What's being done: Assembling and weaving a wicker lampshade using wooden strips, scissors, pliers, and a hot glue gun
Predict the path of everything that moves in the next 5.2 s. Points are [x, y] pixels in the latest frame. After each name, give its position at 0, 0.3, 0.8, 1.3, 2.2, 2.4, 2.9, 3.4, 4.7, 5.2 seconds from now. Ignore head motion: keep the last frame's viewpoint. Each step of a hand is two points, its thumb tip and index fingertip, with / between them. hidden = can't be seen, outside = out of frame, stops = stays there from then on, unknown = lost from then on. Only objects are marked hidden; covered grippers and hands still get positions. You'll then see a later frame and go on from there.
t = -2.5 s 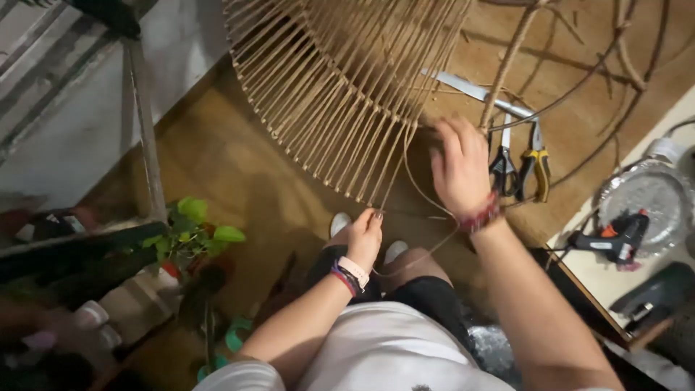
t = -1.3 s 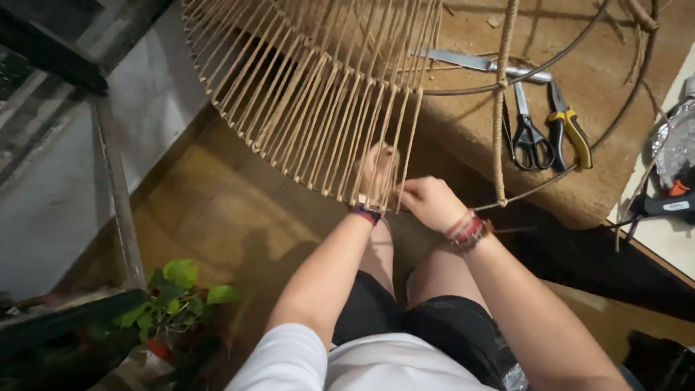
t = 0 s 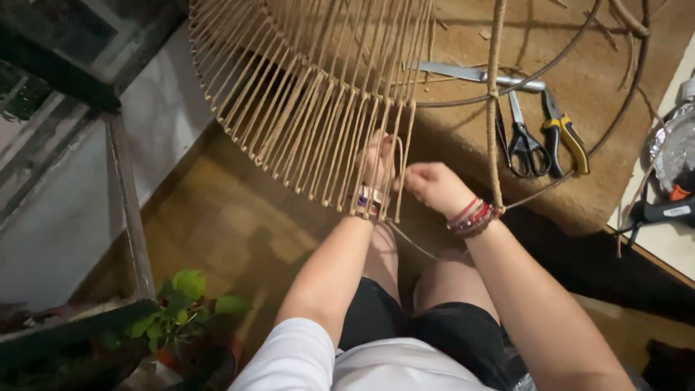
long tan paper cord: [401, 174] [414, 157] [439, 65] [421, 38] [473, 109] [444, 82] outside outside outside outside
left hand: [392, 138]/[394, 137] [421, 248]/[415, 257] [436, 91]/[423, 85] [396, 77]/[402, 90] [427, 167]/[410, 144] [462, 146]/[429, 106] outside outside outside outside
right hand: [406, 177]/[403, 188] [433, 90]/[432, 100] [446, 59]/[437, 70] [441, 141]/[419, 147] [512, 81]/[492, 89] [487, 47]/[468, 50] [450, 4]/[448, 14] outside outside outside

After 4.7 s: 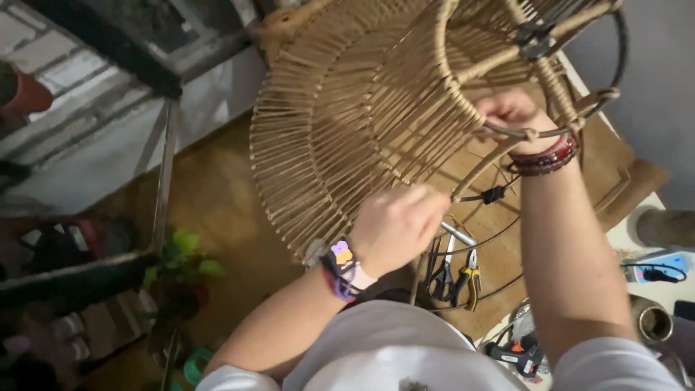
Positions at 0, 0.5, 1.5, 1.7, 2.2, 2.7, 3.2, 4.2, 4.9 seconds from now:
black binder clip: [492, 194] [492, 194] [492, 194] [492, 194] [495, 188] [498, 181] [502, 173] [419, 191] [422, 185]
long tan paper cord: [462, 147] [501, 115] [409, 165] [417, 162] [426, 157] [433, 155] [431, 160] [440, 159] [431, 151]
left hand: [443, 211]/[447, 210] [516, 114]/[499, 133] [422, 207]/[422, 201] [421, 209]/[423, 201] [411, 192]/[408, 187] [409, 188]/[408, 190] [408, 190]/[410, 190] [422, 189]/[420, 190] [411, 200]/[409, 199]
right hand: [480, 123]/[480, 134] [484, 103]/[498, 95] [441, 267]/[448, 256] [460, 238]/[472, 229] [460, 188]/[460, 175] [482, 191]/[480, 186] [497, 190]/[496, 182] [402, 203]/[410, 200] [441, 278]/[445, 275]

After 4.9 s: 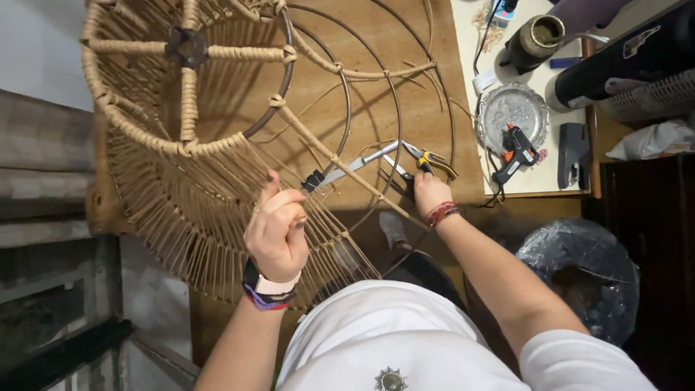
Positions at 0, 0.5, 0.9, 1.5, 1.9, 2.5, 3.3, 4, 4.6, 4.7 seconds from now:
black-handled scissors: [406, 177] [426, 177] [347, 170] [271, 153] [268, 152] [452, 226] [482, 165] [461, 137] [377, 90] [362, 92]
long tan paper cord: [277, 166] [278, 162] [280, 162] [280, 166] [286, 162] [263, 151] stops
short piece of tan paper cord: hidden hidden hidden hidden hidden [401, 235] hidden hidden [386, 182] [375, 178]
left hand: [302, 224]/[307, 214] [294, 224]/[302, 217] [271, 233]/[291, 223] [269, 237]/[289, 224] [290, 224]/[299, 228] [398, 238]/[404, 240] [426, 131]/[427, 126] [431, 146]/[430, 146] [381, 183]/[382, 181] [373, 179]/[375, 177]
right hand: [421, 184]/[421, 179] [445, 206]/[444, 176] [385, 183]/[373, 156] [314, 173]/[334, 143] [309, 155]/[333, 146] [446, 248]/[456, 233] [479, 186]/[481, 174] [468, 156]/[461, 140] [385, 115]/[374, 80] [375, 113]/[366, 84]

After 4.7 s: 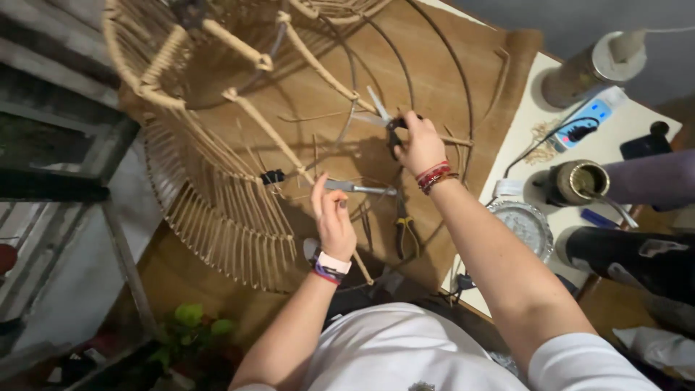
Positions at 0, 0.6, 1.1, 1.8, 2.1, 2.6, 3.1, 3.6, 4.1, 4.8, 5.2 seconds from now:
black-handled scissors: [391, 124] [424, 107] [409, 120] [424, 243] [439, 287] [461, 282] [431, 186] [444, 198] stops
short piece of tan paper cord: [343, 202] [362, 165] [332, 162] [395, 222] [422, 270] [439, 273] [417, 241] [456, 258] [520, 298] [527, 334] [525, 314]
left hand: [339, 202]/[345, 201] [354, 163]/[364, 164] [327, 173]/[334, 175] [385, 229]/[394, 216] [415, 270]/[424, 260] [432, 274]/[441, 263] [413, 242]/[420, 230] [447, 244]/[444, 240] [506, 286]/[502, 276] [531, 340]/[531, 336] [527, 313]/[527, 301]
right hand: [395, 149]/[402, 120] [431, 118]/[435, 105] [419, 138]/[422, 121] [404, 264]/[414, 251] [425, 323]/[431, 298] [451, 302]/[452, 290] [434, 209]/[439, 199] [461, 270]/[466, 267] [549, 307]/[527, 319] [534, 322]/[534, 357] [529, 317]/[526, 315]

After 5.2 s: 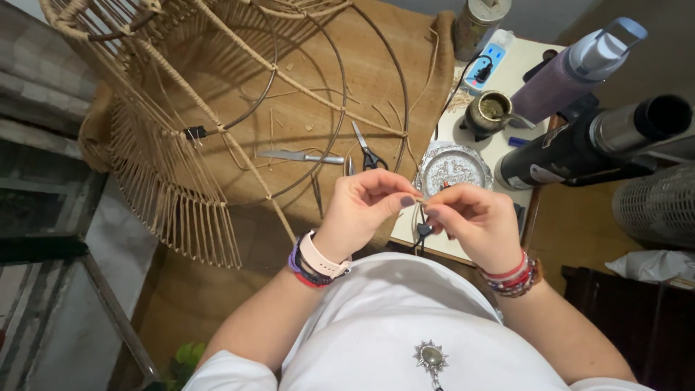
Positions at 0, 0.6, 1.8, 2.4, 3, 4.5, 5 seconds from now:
short piece of tan paper cord: [421, 202] [423, 189] [410, 204] [408, 208] [411, 205] [409, 198] [408, 199]
left hand: [417, 196]/[415, 188] [428, 196]/[421, 179] [409, 209]/[403, 182] [401, 212]/[395, 181] [404, 209]/[400, 186] [419, 208]/[417, 202] [413, 210]/[410, 205]
right hand: [431, 207]/[428, 206] [433, 197]/[431, 190] [418, 212]/[421, 208] [434, 204]/[428, 203] [429, 207]/[425, 211] [421, 192]/[420, 200] [420, 197]/[417, 199]

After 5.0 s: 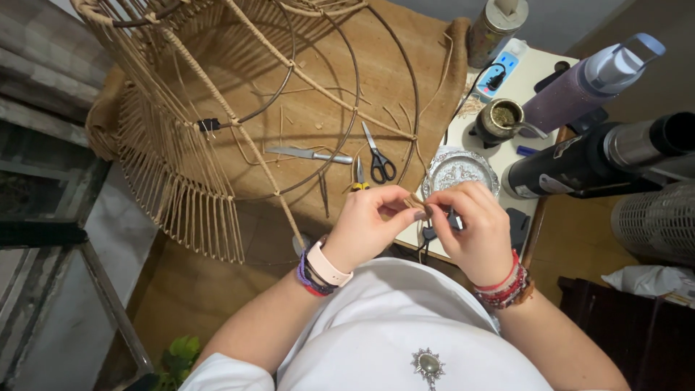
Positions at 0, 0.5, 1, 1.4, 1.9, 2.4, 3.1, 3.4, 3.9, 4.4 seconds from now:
short piece of tan paper cord: [418, 202] [419, 197] [417, 200] [415, 205] [411, 217] [416, 213] [407, 210] [408, 200] [401, 211] [355, 180]
left hand: [423, 214]/[420, 208] [408, 204]/[410, 203] [396, 201]/[405, 206] [401, 196]/[408, 209] [398, 207]/[399, 221] [407, 216]/[402, 236] [398, 214]/[396, 237] [408, 208]/[407, 228] [399, 197]/[390, 226] [344, 179]/[348, 206]
right hand: [431, 201]/[427, 202] [437, 201]/[431, 202] [428, 208]/[427, 211] [434, 204]/[429, 202] [420, 204]/[423, 198] [420, 197]/[422, 191] [411, 201]/[419, 233] [413, 181]/[424, 195] [400, 188]/[413, 198] [402, 156]/[401, 162]

